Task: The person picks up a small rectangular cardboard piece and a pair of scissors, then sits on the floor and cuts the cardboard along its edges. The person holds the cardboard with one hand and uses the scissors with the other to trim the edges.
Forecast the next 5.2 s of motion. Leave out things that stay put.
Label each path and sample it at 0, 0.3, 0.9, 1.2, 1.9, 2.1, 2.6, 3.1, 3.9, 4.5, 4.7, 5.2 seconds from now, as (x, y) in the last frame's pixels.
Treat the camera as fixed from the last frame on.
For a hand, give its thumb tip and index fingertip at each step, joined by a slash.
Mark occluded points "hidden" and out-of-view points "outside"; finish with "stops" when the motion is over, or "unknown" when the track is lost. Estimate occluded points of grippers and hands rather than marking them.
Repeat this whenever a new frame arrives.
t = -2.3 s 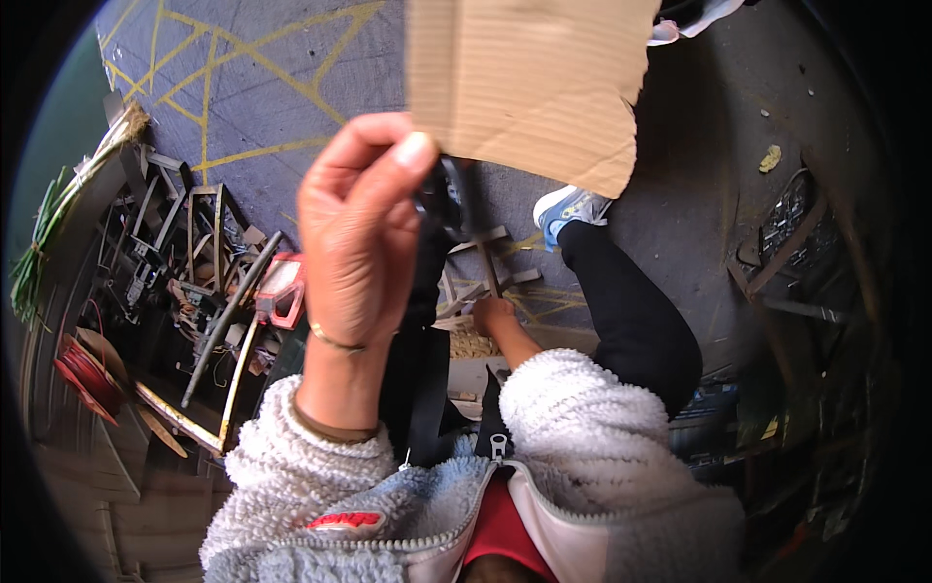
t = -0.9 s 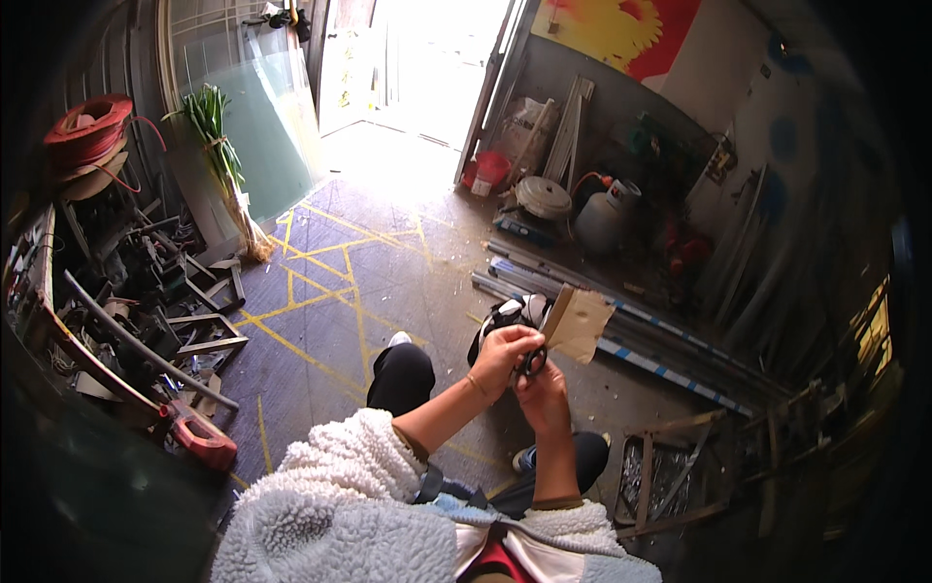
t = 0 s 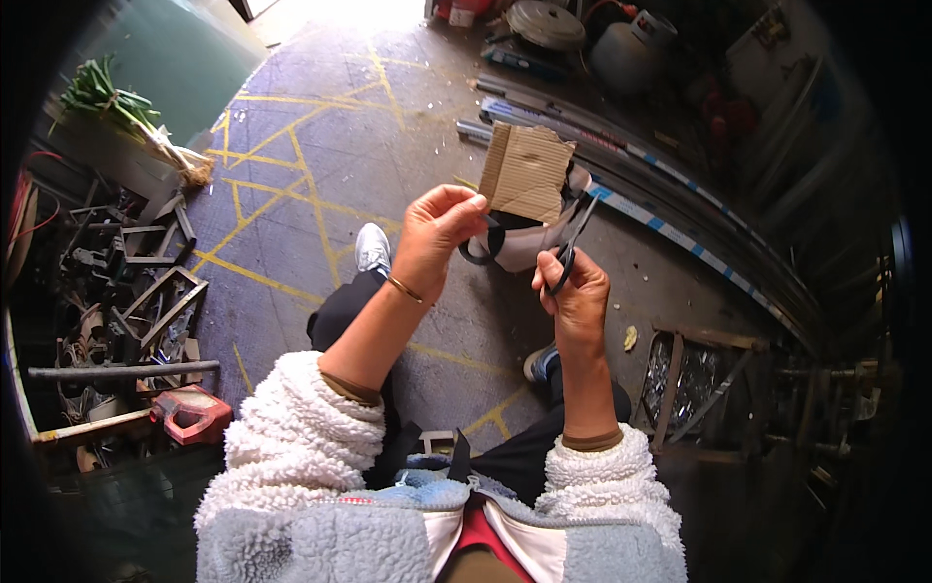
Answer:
brown cardboard piece: (526, 172) (542, 202) (566, 216) (562, 222) (542, 224) (544, 224) (554, 222) (523, 191) (508, 175) (517, 187) (526, 196) (531, 200)
black-handled scissors: (571, 249) (595, 250) (608, 257) (604, 263) (588, 256) (587, 257) (594, 259) (584, 257) (525, 269) (536, 274) (545, 272) (551, 269)
left hand: (480, 201)/(479, 200) (498, 220)/(495, 219) (500, 224)/(504, 221) (505, 238)/(506, 226) (507, 237)/(502, 237) (506, 233)/(502, 238) (506, 240)/(503, 232) (484, 217)/(481, 215) (472, 208)/(466, 204) (482, 216)/(478, 214) (489, 221)/(485, 220) (496, 225)/(490, 223)
right hand: (544, 254)/(543, 259) (567, 252)/(569, 244) (581, 259)/(588, 253) (578, 263)/(586, 258) (559, 261)/(564, 257) (559, 260)/(565, 258) (569, 260)/(574, 257) (558, 260)/(557, 258) (517, 277)/(503, 294) (528, 275)/(511, 280) (542, 273)/(517, 290) (547, 269)/(524, 291)

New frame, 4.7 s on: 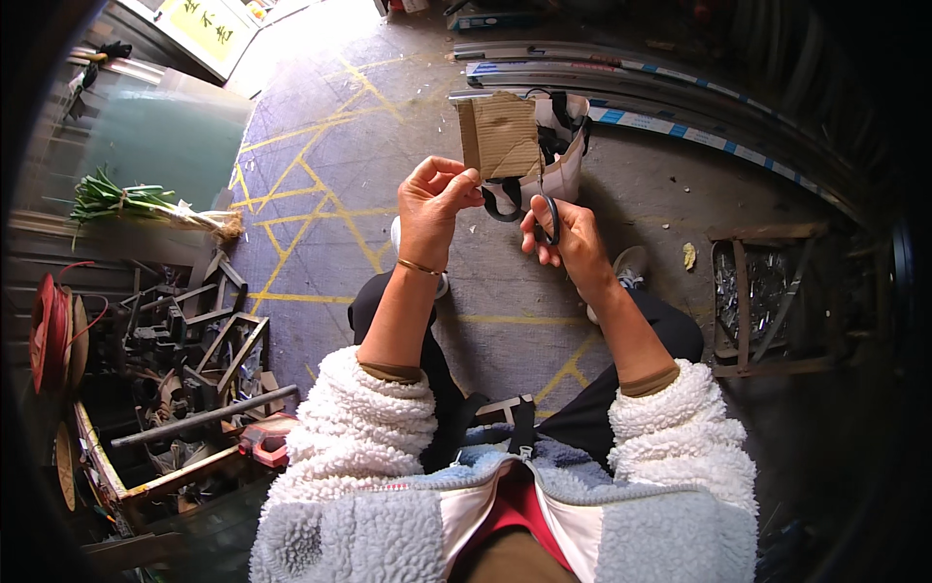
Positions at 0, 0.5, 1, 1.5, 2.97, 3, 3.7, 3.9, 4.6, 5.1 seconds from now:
brown cardboard piece: (499, 136) (504, 137) (504, 139) (496, 146) (512, 151) (511, 151) (525, 160) (525, 159) (535, 166) (536, 167)
black-handled scissors: (545, 201) (551, 197) (553, 196) (547, 201) (556, 197) (555, 197) (565, 190) (564, 186) (576, 185) (577, 186)
left hand: (472, 172)/(469, 172) (480, 173)/(475, 173) (481, 173)/(477, 172) (476, 164)/(481, 173) (488, 168)/(493, 186) (488, 168)/(493, 186) (498, 174)/(502, 192) (499, 174)/(503, 192) (505, 177)/(508, 197) (505, 177)/(510, 195)
right hand: (537, 203)/(526, 229) (544, 198)/(534, 228) (543, 201)/(539, 225) (536, 206)/(536, 230) (547, 199)/(541, 225) (547, 198)/(541, 225) (560, 189)/(547, 221) (558, 191)/(548, 219) (570, 186)/(554, 213) (572, 189)/(556, 211)

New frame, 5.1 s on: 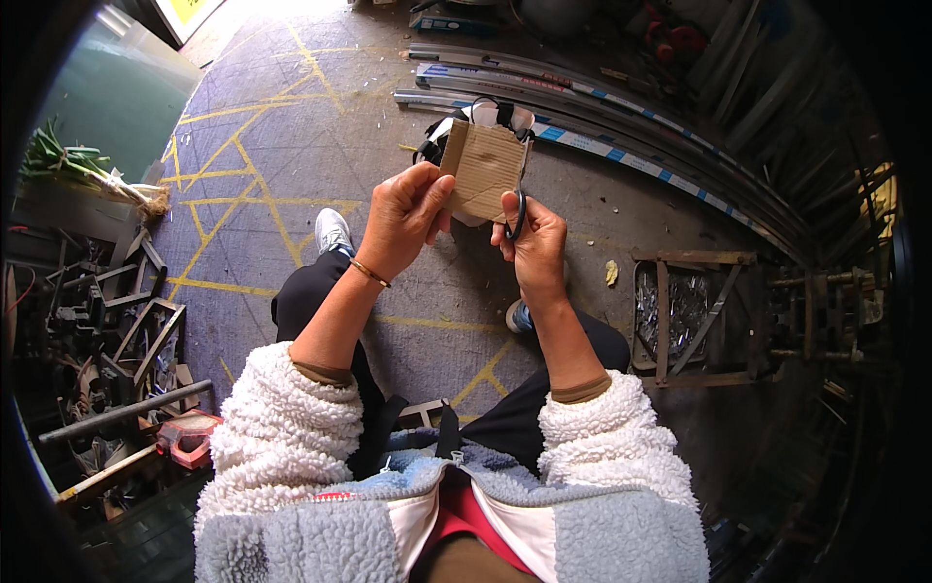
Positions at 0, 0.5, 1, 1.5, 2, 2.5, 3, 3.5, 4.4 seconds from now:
brown cardboard piece: (482, 172) (448, 140) (436, 135) (442, 135) (444, 140) (451, 144) (481, 195) (489, 189) (505, 175)
black-handled scissors: (520, 195) (513, 197) (485, 208) (486, 207) (488, 207) (499, 201) (576, 177) (562, 185) (573, 187)
left hand: (450, 178)/(451, 197) (422, 158)/(427, 178) (414, 153)/(418, 169) (418, 154)/(420, 175) (421, 157)/(425, 174) (428, 161)/(431, 179) (449, 195)/(444, 201) (431, 171)/(422, 179) (441, 179)/(451, 185)
right hand: (515, 197)/(495, 217) (499, 206)/(488, 225) (476, 220)/(466, 240) (479, 219)/(468, 242) (485, 218)/(470, 242) (499, 208)/(480, 232) (546, 189)/(544, 179) (535, 195)/(536, 185) (544, 191)/(549, 183)

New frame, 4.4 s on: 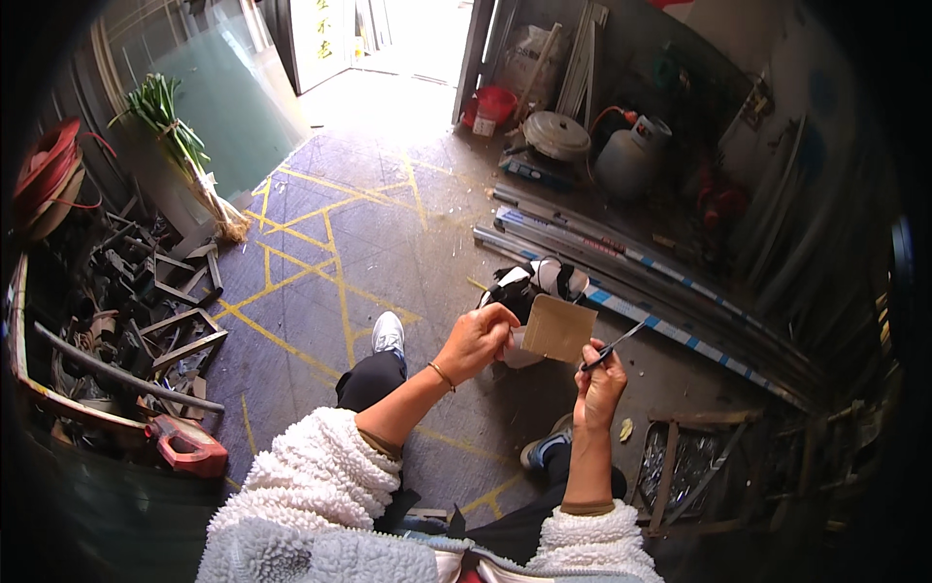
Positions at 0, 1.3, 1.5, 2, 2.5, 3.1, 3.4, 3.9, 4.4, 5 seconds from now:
brown cardboard piece: (559, 329) (551, 329) (550, 329) (539, 327) (511, 290) stops
black-handled scissors: (610, 348) (601, 348) (600, 348) (591, 349) (560, 351) (534, 360) stops
left hand: (511, 322)/(517, 328) (519, 321)/(520, 321) (518, 319)/(519, 319) (509, 313)/(509, 312) (476, 280)/(476, 279) (480, 283)/(482, 282) stops
right hand: (587, 348)/(592, 342) (578, 349)/(583, 343) (576, 349)/(582, 344) (569, 350)/(572, 344) (537, 363)/(537, 363) (529, 367)/(514, 383) (529, 365)/(517, 381) stops

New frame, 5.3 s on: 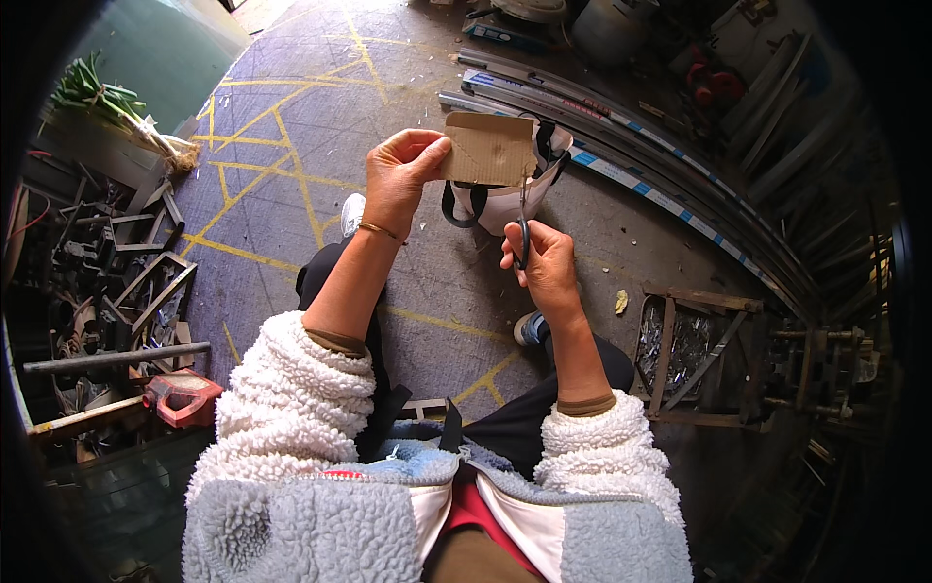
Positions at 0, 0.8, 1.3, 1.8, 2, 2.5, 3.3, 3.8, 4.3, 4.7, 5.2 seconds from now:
brown cardboard piece: (488, 149) (494, 158) (494, 156) (480, 162) (484, 164) (482, 164) (489, 168) (489, 170) (485, 168) (461, 147) (471, 154)
left hand: (447, 141)/(448, 140) (454, 147)/(454, 145) (448, 139)/(455, 148) (441, 133)/(445, 152) (443, 136)/(445, 154) (441, 135)/(443, 153) (450, 139)/(446, 160) (453, 141)/(445, 161) (449, 139)/(441, 161) (422, 124)/(421, 145) (432, 128)/(426, 150)

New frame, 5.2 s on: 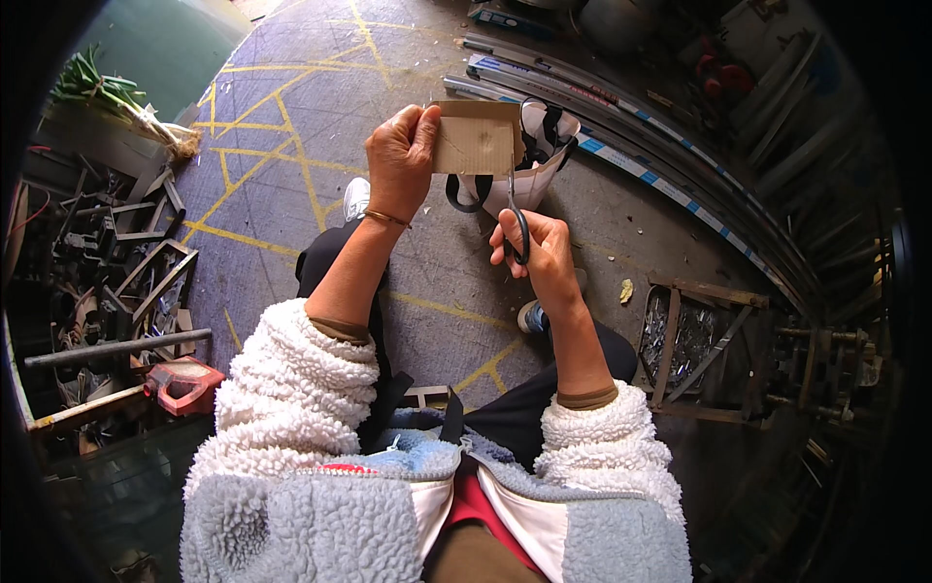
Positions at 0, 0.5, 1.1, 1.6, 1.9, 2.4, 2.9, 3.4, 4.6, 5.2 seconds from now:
brown cardboard piece: (476, 137) (474, 137) (478, 143) (481, 147) (478, 147) (484, 155) (488, 157) (488, 156) (473, 135) (478, 138)
left hand: (436, 110)/(430, 133) (435, 109)/(429, 131) (438, 115)/(434, 137) (441, 118)/(438, 142) (441, 118)/(438, 142) (448, 124)/(442, 147) (452, 127)/(448, 152) (451, 128)/(452, 151) (431, 110)/(430, 135) (436, 111)/(436, 134)
right hand: (502, 215)/(497, 246) (498, 217)/(494, 240) (499, 213)/(493, 239) (499, 215)/(486, 223) (505, 207)/(493, 231) (509, 203)/(498, 229) (516, 199)/(504, 228) (513, 203)/(504, 226) (508, 211)/(497, 246) (498, 218)/(498, 243)

